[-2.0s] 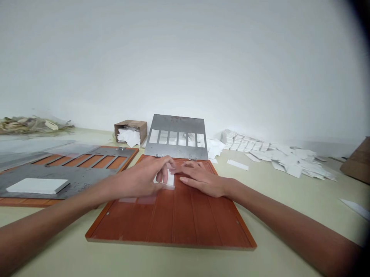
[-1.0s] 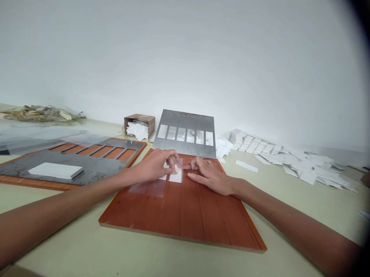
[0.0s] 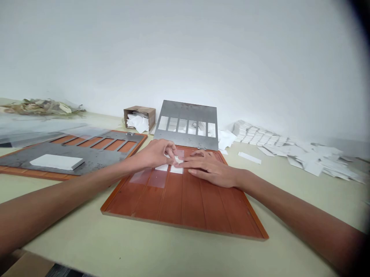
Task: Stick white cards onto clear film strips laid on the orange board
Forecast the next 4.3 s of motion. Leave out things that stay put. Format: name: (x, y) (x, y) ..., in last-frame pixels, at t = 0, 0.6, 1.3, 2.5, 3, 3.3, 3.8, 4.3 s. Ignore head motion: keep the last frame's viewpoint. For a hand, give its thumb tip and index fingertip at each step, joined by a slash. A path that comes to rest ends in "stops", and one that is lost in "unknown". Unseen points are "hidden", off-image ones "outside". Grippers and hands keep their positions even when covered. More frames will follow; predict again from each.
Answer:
left hand: (177, 163)/(176, 158) (174, 161)/(175, 156) (167, 162)/(172, 171) (182, 154)/(179, 153) (182, 155)/(179, 155) (180, 158)/(180, 164) (174, 160)/(176, 170) (177, 159)/(175, 168)
right hand: (190, 171)/(176, 166) (189, 175)/(177, 171) (189, 176)/(178, 172) (190, 180)/(177, 170) stops

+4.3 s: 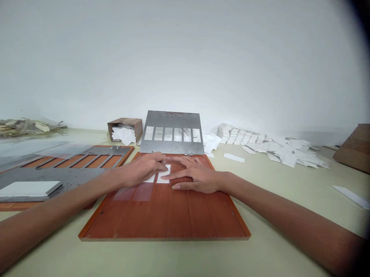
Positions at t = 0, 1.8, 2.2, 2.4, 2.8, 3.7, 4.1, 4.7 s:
white card with clear film: (164, 174) (164, 175) (165, 171) (164, 174) (164, 174) (163, 173) (163, 174) (166, 161)
left hand: (162, 169)/(162, 178) (152, 175)/(159, 183) unknown
right hand: (175, 190)/(163, 180) (175, 186)/(163, 169) (173, 179)/(162, 170) (174, 182)/(163, 173) (167, 174)/(162, 175) (163, 170)/(161, 173) (161, 182)/(163, 166) (163, 161)/(171, 157)

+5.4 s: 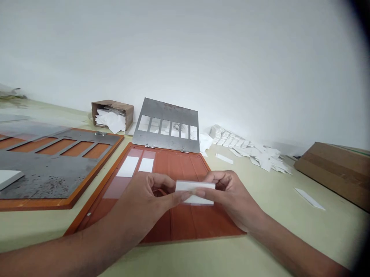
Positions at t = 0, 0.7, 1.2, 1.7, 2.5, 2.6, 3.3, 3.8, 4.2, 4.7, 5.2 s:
white card with clear film: (195, 192) (202, 191) (248, 182) (200, 182) (199, 183) (199, 184) (196, 185) (245, 147) (257, 157) (222, 160) (196, 187)
left hand: (190, 190)/(179, 203) (196, 193)/(181, 201) (190, 189)/(186, 202) (189, 176)/(189, 177) (190, 180)/(184, 191) (189, 180)/(183, 191) (186, 180)/(180, 192) (175, 167)/(184, 177) (165, 160)/(173, 173) (171, 164)/(179, 173) (173, 163)/(183, 177)
right hand: (194, 196)/(202, 195) (205, 192)/(209, 194) (255, 181)/(255, 181) (200, 184)/(203, 182) (202, 183)/(205, 184) (201, 184)/(204, 183) (199, 185)/(201, 186) (252, 149)/(254, 150) (264, 160)/(265, 159) (226, 164)/(225, 167) (201, 188)/(204, 199)

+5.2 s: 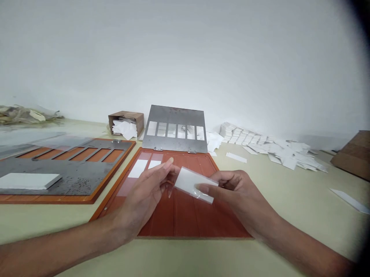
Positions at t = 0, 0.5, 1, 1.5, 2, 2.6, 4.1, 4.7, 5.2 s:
white card with clear film: (195, 185) (195, 189) (193, 185) (195, 193) (192, 186) (214, 159) hidden hidden hidden
left hand: (171, 163)/(181, 176) (185, 177)/(183, 190) (183, 174)/(183, 186) (188, 179)/(187, 189) (184, 176)/(182, 187) (171, 164)/(175, 190) (168, 195)/(159, 197) (135, 201)/(142, 199) (142, 197)/(148, 201)
right hand: (198, 187)/(205, 198) (197, 195)/(205, 198) (198, 195)/(201, 194) (194, 207)/(202, 205) (199, 190)/(198, 185) (223, 154)/(219, 153) (207, 163)/(199, 162) (159, 169)/(154, 172) (158, 171)/(155, 177)

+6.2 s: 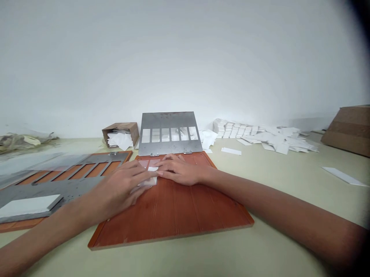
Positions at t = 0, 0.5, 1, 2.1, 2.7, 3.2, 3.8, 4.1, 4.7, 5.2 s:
left hand: (148, 183)/(158, 180) (154, 173)/(153, 168) (151, 175)/(150, 169) (152, 173)/(147, 171) (152, 174)/(147, 171) (153, 174)/(148, 167) (133, 163)/(146, 167) (139, 166)/(148, 170) (147, 171)/(147, 169) (151, 193)/(155, 164)
right hand: (157, 175)/(153, 179) (159, 173)/(153, 178) (160, 171)/(150, 173) (159, 181)/(147, 174) (159, 182)/(146, 178) (160, 180)/(149, 180) (160, 182)/(150, 180) (160, 182)/(150, 181) (160, 179)/(149, 176) (160, 177)/(149, 166)

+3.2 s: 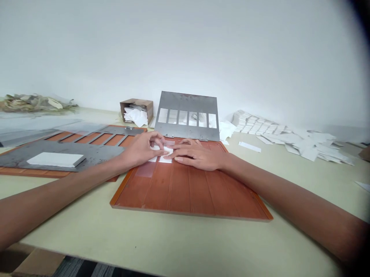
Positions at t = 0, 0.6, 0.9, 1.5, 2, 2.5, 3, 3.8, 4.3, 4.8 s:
left hand: (169, 152)/(164, 146) (152, 138)/(163, 144) (157, 143)/(164, 148) (164, 148)/(163, 147) (168, 169)/(173, 144) (171, 153)/(168, 139) (172, 150)/(169, 131) (171, 152)/(170, 135) (170, 151)/(170, 136) (168, 150)/(170, 136)
right hand: (177, 160)/(164, 157) (177, 161)/(165, 158) (177, 161)/(165, 159) (178, 159)/(165, 154) (178, 156)/(167, 144) (178, 156)/(168, 144) (178, 156)/(168, 140) (177, 158)/(166, 146) (177, 161)/(166, 150) (177, 160)/(164, 154)

